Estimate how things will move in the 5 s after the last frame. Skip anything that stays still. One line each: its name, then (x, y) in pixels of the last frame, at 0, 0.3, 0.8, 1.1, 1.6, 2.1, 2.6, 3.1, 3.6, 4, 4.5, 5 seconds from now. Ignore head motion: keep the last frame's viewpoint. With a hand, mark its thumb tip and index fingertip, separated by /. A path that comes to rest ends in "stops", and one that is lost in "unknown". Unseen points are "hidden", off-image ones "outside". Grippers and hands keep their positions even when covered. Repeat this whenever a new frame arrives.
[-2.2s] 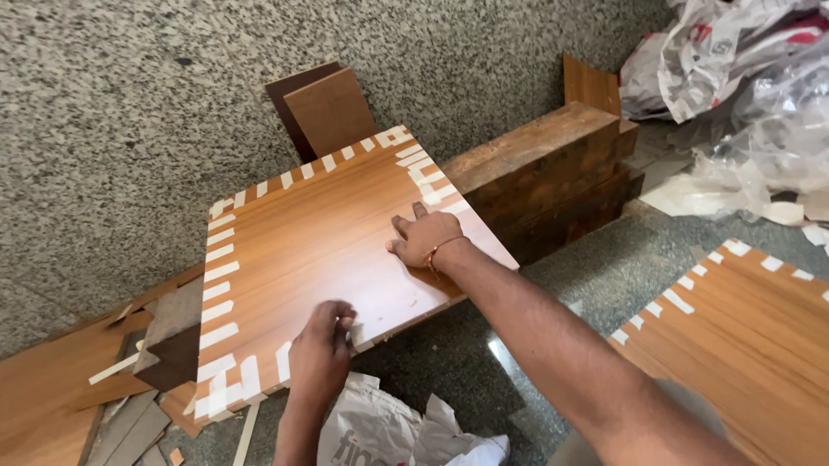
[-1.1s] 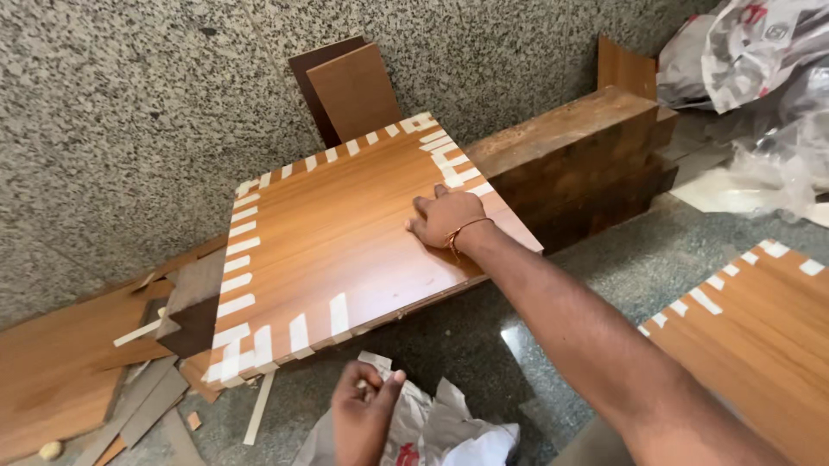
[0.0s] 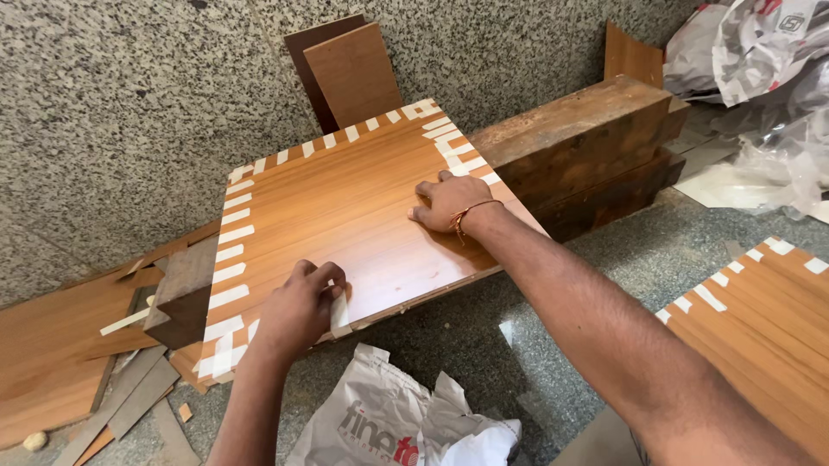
crumpled wad of masking tape: hidden hidden hidden hidden (305, 339) (312, 379) (350, 361) hidden hidden hidden hidden hidden
left hand: (339, 282)/(338, 280) (334, 293)/(335, 288) (338, 284)/(337, 285) (328, 290)/(325, 263) (282, 339)/(289, 330) (324, 363)/(319, 349) (351, 329)/(339, 331) (345, 350)/(346, 343) (348, 339)/(348, 334) (354, 355)/(357, 369) (299, 307)/(300, 300) (303, 312)/(299, 303)

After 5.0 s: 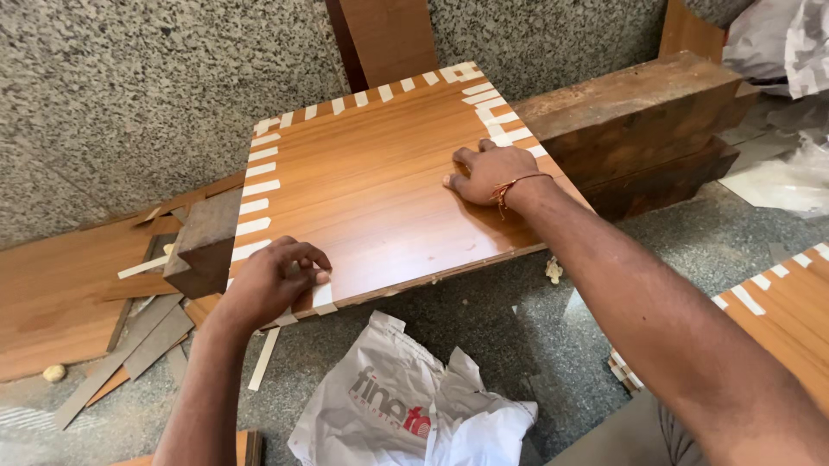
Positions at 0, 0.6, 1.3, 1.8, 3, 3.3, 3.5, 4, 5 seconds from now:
left hand: (328, 279)/(325, 270) (324, 285)/(320, 275) (324, 279)/(327, 270) (320, 275)/(327, 265) (330, 342)/(333, 331) (313, 343)/(311, 330) (278, 273)/(280, 261) (289, 271)/(285, 267) (293, 266)/(286, 266)

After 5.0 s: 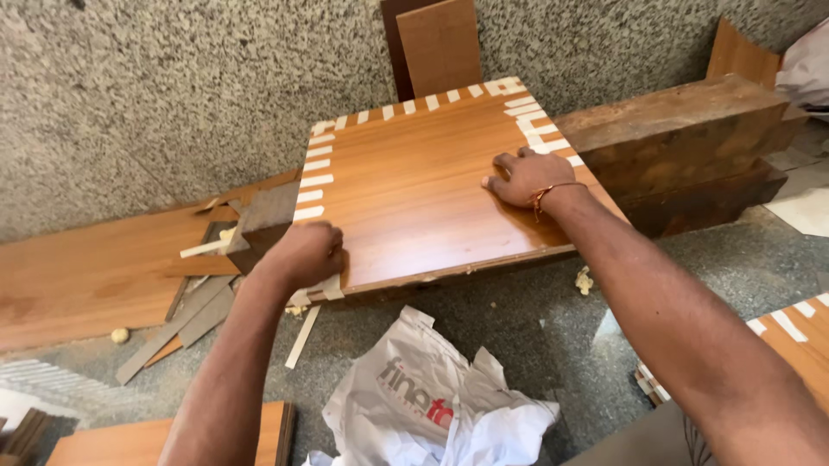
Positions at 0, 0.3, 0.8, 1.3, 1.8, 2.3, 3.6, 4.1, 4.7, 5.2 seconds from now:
square wooden panel with taped edges: (442, 181) (442, 181) (439, 178) (440, 170) (439, 173) (447, 171) (463, 165) stops
left hand: (338, 252)/(330, 252) (309, 260)/(308, 250) (334, 251)/(329, 249) (352, 266)/(355, 265) (395, 324)/(394, 319) (338, 270)/(331, 252) (350, 260)/(350, 258) (334, 262)/(334, 256) (354, 280)/(348, 288) (344, 335)/(339, 334)
right hand: (485, 179)/(497, 160) (489, 180)/(502, 163) (433, 229)/(454, 224) (449, 247)/(421, 220) (463, 245)/(430, 216) (467, 245)/(432, 210) stops

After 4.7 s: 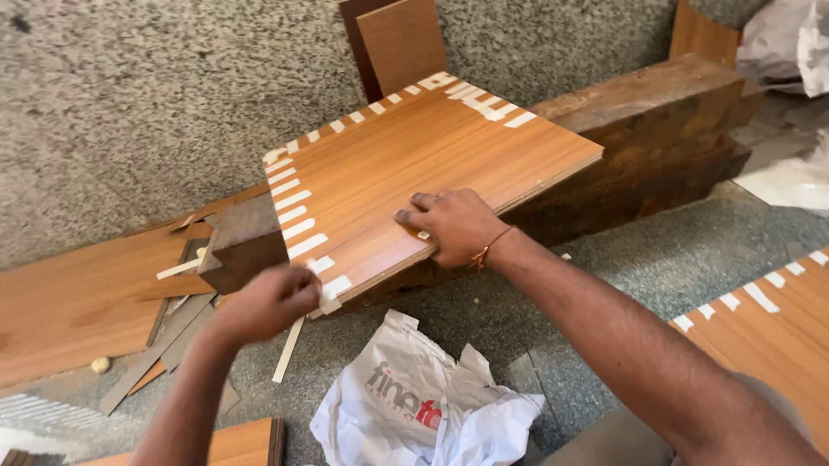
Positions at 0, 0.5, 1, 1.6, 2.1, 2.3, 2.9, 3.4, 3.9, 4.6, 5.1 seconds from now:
crumpled wad of masking tape: hidden (304, 332) hidden hidden hidden hidden (266, 310) (301, 277) (345, 310) (359, 299) (311, 312)
left hand: (320, 292)/(317, 301) (325, 345)/(321, 344) (333, 281)/(331, 273) (342, 286)/(332, 289) (337, 284)/(329, 284) (331, 283)/(322, 282) (281, 303)/(267, 305) (309, 281)/(306, 291) (318, 299)/(324, 297) (337, 301)/(338, 307) (296, 302)/(295, 292)
right hand: (439, 249)/(398, 214) (437, 248)/(399, 212) (437, 248)/(397, 212) (436, 249)/(399, 219) (434, 250)/(396, 217) (434, 251)/(395, 216) (431, 238)/(397, 208) (484, 382)/(485, 368) (533, 431)/(538, 418) (477, 434)/(482, 410) (396, 288)/(366, 225)

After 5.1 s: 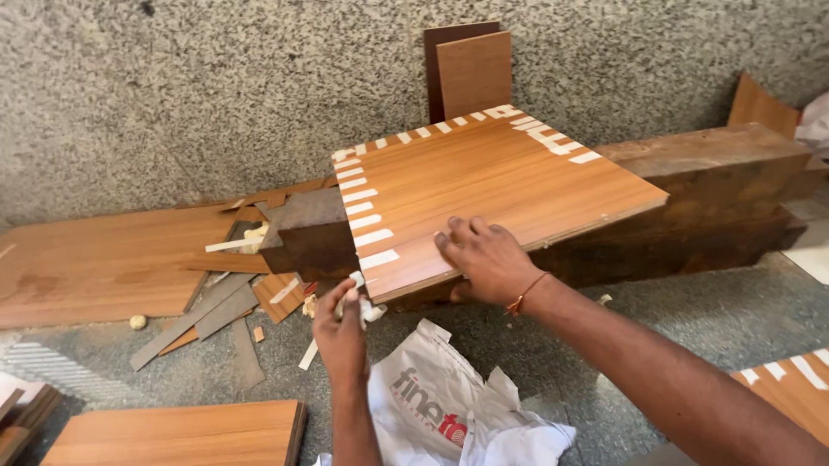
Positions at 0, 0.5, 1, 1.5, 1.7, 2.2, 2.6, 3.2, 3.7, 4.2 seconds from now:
crumpled wad of masking tape: (365, 307) (346, 303) (397, 315) (359, 318) (358, 321) (345, 305) (413, 352) (437, 362) (456, 400) hidden
left hand: (354, 294)/(354, 285) (362, 292)/(361, 288) (385, 303)/(393, 301) (352, 292)/(356, 285) (356, 288)/(362, 288) (330, 294)/(328, 282) (391, 329)/(389, 307) (424, 341)/(426, 310) (470, 378)/(465, 382) (293, 314)/(236, 296)
right hand: (455, 299)/(439, 234) (468, 277)/(439, 234) (462, 276)/(434, 233) (460, 279)/(434, 235) (464, 276)/(435, 235) (450, 290)/(434, 235) (418, 338)/(412, 323) (453, 354)/(443, 368) (508, 320)/(448, 328) (430, 256)/(415, 261)

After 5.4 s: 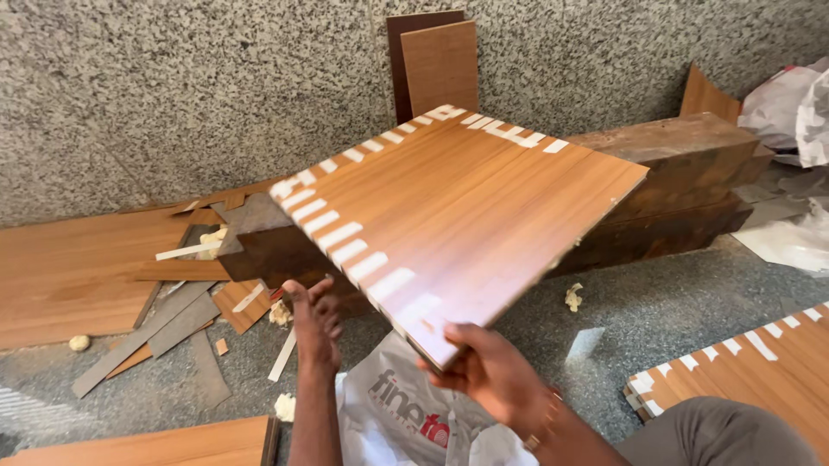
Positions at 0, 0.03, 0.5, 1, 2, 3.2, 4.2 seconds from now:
square wooden panel with taped edges: (460, 211) (459, 214) (485, 234) (427, 210) (407, 210) (408, 210) (400, 215)
left hand: (289, 286)/(328, 285) (290, 285)/(334, 278) (364, 289)/(374, 274) (346, 299)/(369, 289) (376, 277)/(386, 258) (390, 276)/(394, 261) (396, 277)/(401, 265)
right hand: (452, 328)/(434, 339) (463, 332)/(444, 344) (593, 350)/(578, 350) (592, 236)/(582, 240) (549, 223)/(551, 221) (558, 225)/(558, 223) (574, 238)/(571, 239)

